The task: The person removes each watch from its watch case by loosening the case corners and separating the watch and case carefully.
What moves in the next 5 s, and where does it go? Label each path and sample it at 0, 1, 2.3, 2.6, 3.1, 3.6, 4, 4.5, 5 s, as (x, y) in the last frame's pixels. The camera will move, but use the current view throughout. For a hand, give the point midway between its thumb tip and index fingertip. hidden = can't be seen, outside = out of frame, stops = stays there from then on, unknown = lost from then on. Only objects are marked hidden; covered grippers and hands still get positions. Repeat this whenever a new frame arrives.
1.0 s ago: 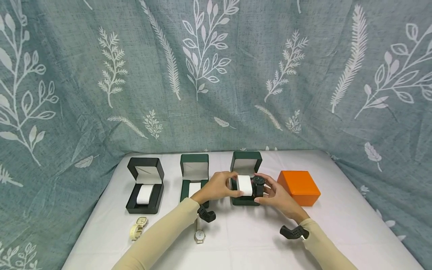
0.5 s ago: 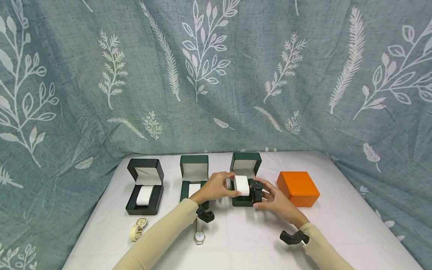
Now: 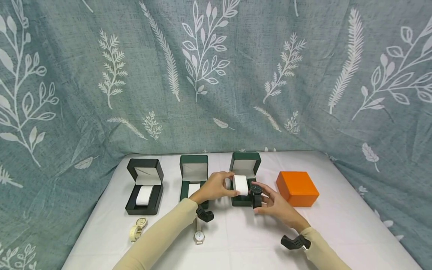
black wristwatch: (256, 195) (255, 205) (252, 218) (252, 219) (249, 220) (250, 224) stops
right hand: (257, 193) (256, 203) (256, 208) (256, 208) (255, 210) (256, 212) (256, 210) (261, 203) (262, 195)

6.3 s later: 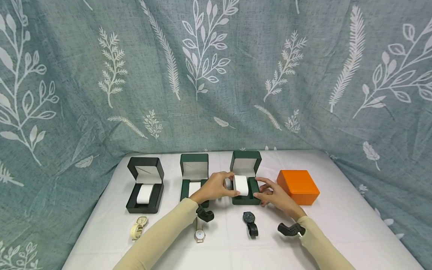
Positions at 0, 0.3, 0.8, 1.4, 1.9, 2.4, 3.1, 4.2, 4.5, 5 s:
left hand: (242, 181) (242, 181) (243, 181) (247, 181) (248, 182) (248, 182) (248, 183) (248, 182) (250, 181) (259, 183)
right hand: (258, 185) (258, 185) (258, 185) (259, 185) (259, 185) (259, 185) (259, 185) (260, 186) (262, 183) (268, 180)

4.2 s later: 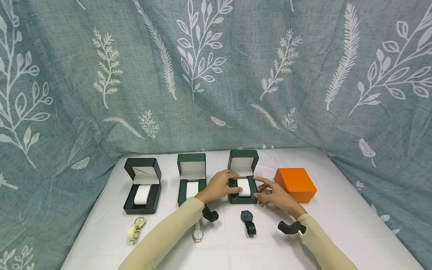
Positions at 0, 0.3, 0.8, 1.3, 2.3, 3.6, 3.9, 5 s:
left hand: (246, 181) (248, 180) (256, 182) (266, 185) (280, 186) (288, 184) stops
right hand: (257, 185) (259, 182) (265, 179) (276, 176) (299, 178) (310, 184) (309, 183) (307, 180)

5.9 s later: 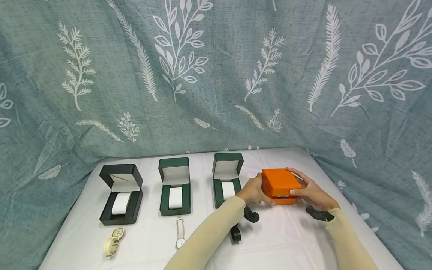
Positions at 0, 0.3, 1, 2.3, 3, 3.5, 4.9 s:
right hand: (291, 178) (291, 175) (291, 171) (291, 164) (293, 164) (296, 163) (292, 173)

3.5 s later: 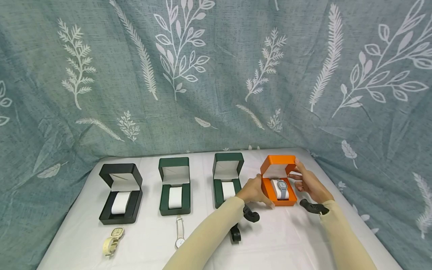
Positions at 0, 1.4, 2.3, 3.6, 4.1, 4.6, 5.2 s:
left hand: (273, 190) (272, 187) (278, 189) (279, 191) (281, 191) (281, 188) (280, 186)
right hand: (296, 164) (293, 174) (291, 184) stops

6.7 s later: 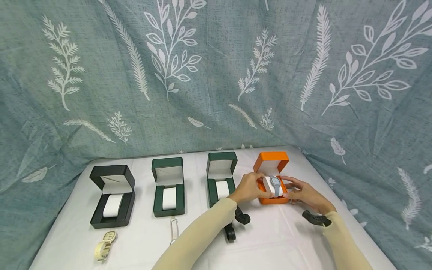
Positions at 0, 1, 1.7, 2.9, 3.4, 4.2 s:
right hand: (285, 184) (282, 185) (276, 185) stops

